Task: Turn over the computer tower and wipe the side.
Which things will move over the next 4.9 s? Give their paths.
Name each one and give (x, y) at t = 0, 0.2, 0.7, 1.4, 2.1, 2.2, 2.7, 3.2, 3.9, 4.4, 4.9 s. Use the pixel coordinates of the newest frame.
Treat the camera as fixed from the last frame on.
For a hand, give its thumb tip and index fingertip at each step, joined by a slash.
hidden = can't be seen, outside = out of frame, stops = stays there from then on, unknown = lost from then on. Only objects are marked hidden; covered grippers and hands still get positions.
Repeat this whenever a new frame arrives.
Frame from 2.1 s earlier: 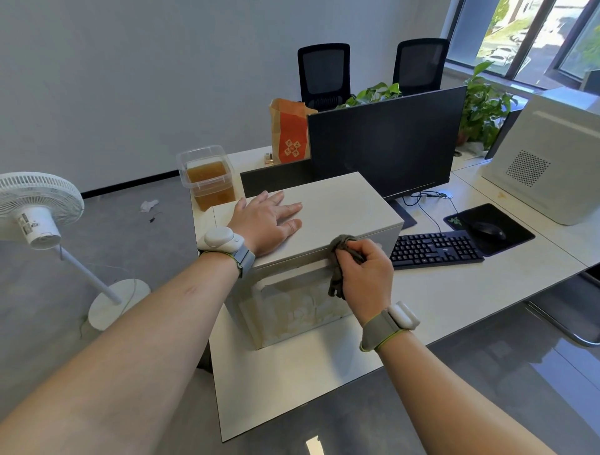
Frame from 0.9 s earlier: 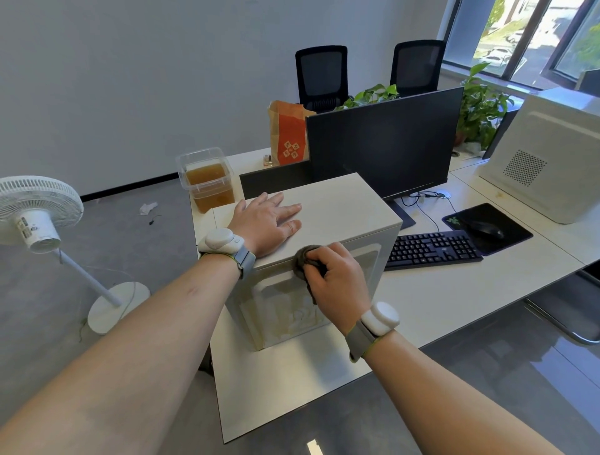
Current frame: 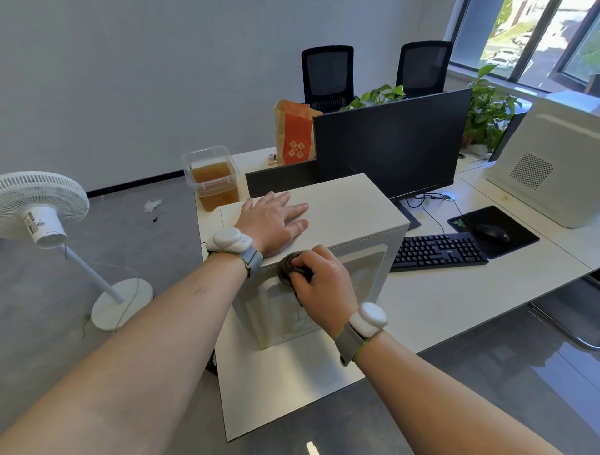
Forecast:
dark gray cleaning cloth: (292, 269) (296, 278) (289, 280) (276, 287) (254, 284) (253, 296) (240, 293) (250, 314) (232, 315) (252, 301) (272, 304)
left hand: (305, 219)/(305, 201) (306, 219)/(305, 201) (280, 228)/(293, 212) (280, 228)/(285, 211) stops
right hand: (296, 272)/(293, 268) (300, 278)/(296, 274) (295, 280)/(290, 275) (280, 288)/(276, 283) (259, 289)/(254, 284) (259, 295)/(254, 289) (246, 298)/(242, 290) (250, 310)/(250, 300) (240, 315)/(230, 301) (260, 300)/(257, 284) (282, 307)/(275, 293)

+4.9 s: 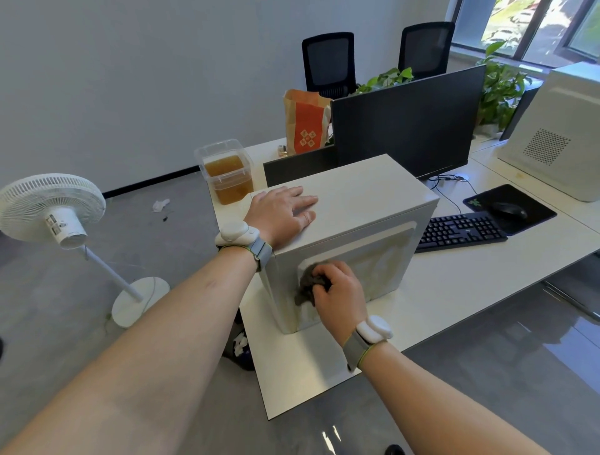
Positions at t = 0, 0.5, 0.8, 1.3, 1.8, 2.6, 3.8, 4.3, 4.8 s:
dark gray cleaning cloth: (310, 283) (325, 272) (329, 269) (342, 263) (364, 282) (381, 271) (416, 238) (405, 231) (410, 230)
left hand: (313, 209)/(315, 194) (314, 209)/(316, 194) (313, 208)/(315, 195) (313, 209)/(314, 196) (317, 198)/(318, 198) (318, 202)/(317, 204) (341, 195)/(318, 192) stops
right hand: (320, 285)/(312, 272) (333, 274)/(329, 262) (335, 266)/(334, 258) (348, 259)/(348, 251) (374, 262)/(374, 265) (392, 255)/(391, 246) (417, 230)/(423, 233) (407, 222)/(411, 217) (410, 220)/(417, 214)

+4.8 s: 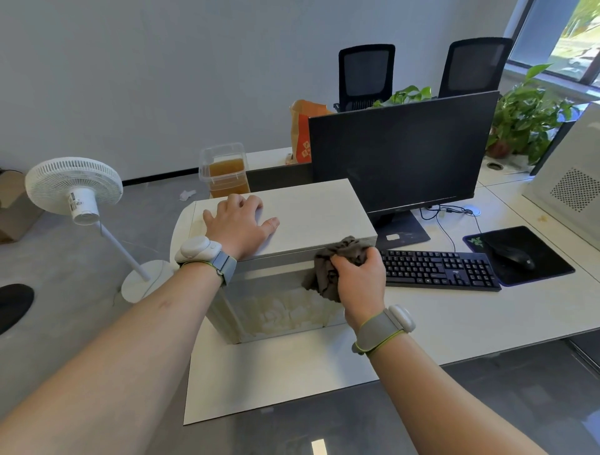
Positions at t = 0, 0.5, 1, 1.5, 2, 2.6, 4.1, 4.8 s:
dark gray cleaning cloth: (334, 265) (355, 260) (367, 275) (342, 273) (351, 316) (344, 308) (363, 292) (364, 346)
left hand: (276, 217)/(260, 209) (275, 218)/(260, 211) (276, 217)/(261, 211) (275, 217)/(260, 212) (275, 219)/(260, 214) (275, 218)/(260, 215) (274, 217)/(271, 205) (274, 218)/(272, 206)
right hand: (335, 254)/(345, 250) (355, 253)/(363, 243) (366, 268)/(371, 262) (345, 278)/(350, 267) (353, 314)/(358, 311) (345, 306)/(349, 301) (365, 299)/(366, 283) (338, 338)/(353, 331)

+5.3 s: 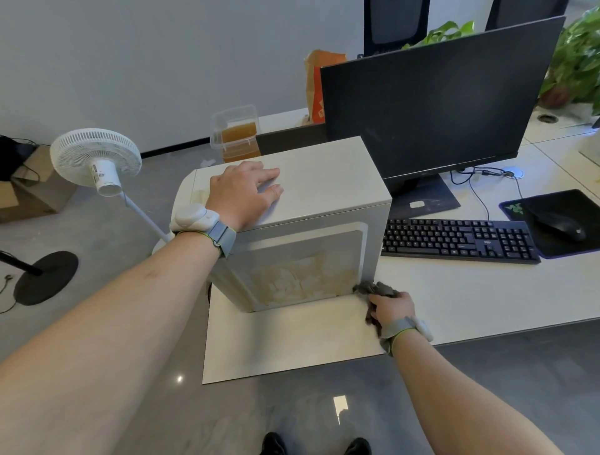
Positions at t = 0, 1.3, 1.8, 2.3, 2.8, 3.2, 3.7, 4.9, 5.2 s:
dark gray cleaning cloth: (374, 299) (357, 308) (338, 303) (341, 303) (331, 289) (334, 293) (330, 273) (317, 234) (321, 248)
right hand: (370, 298)/(380, 300) (369, 300)/(356, 296) (348, 298)/(351, 296) (347, 305)/(349, 298) (343, 292)/(342, 284) (341, 281)/(338, 278) (337, 268)/(341, 265) (316, 255)/(314, 243) (321, 261)/(323, 252)

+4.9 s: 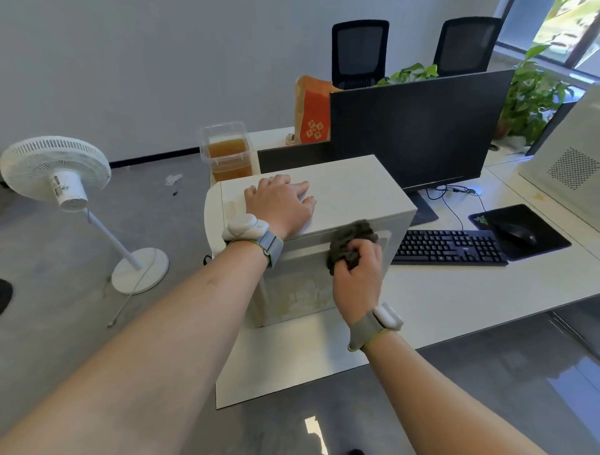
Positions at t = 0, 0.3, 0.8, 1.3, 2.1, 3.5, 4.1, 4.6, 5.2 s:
dark gray cleaning cloth: (349, 243) (350, 256) (347, 298) (368, 321) (342, 303) (354, 279) (349, 244) (370, 241) (348, 266)
right hand: (348, 263)/(347, 252) (350, 268)/(354, 260) (362, 293)/(355, 283) (345, 331)/(356, 305) (342, 300)/(343, 296) (348, 277)/(362, 270) (343, 250)/(356, 234) (368, 253)/(374, 232) (346, 272)/(347, 257)

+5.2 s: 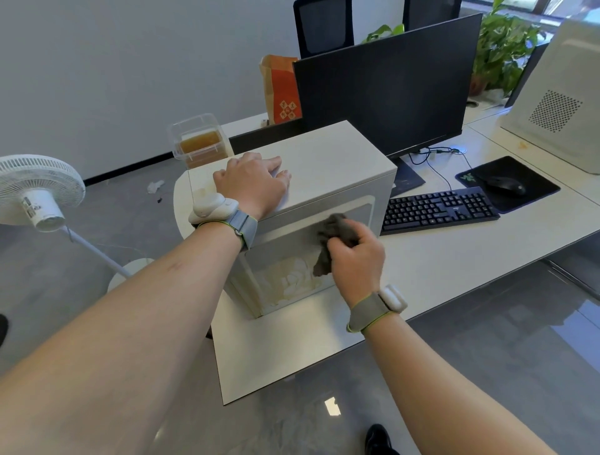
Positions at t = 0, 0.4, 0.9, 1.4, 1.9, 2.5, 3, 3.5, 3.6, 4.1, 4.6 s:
dark gray cleaning cloth: (334, 237) (321, 244) (333, 265) (312, 267) (309, 263) (313, 282) (312, 277) (325, 284) (311, 295) (315, 276) (308, 263)
right hand: (332, 243)/(331, 227) (316, 248)/(324, 235) (328, 266)/(333, 259) (312, 263)/(314, 258) (313, 253)/(316, 256) (318, 274)/(316, 273) (318, 272)/(317, 267) (323, 281)/(327, 279) (314, 291)/(317, 287) (321, 280)/(323, 274) (310, 259)/(319, 251)

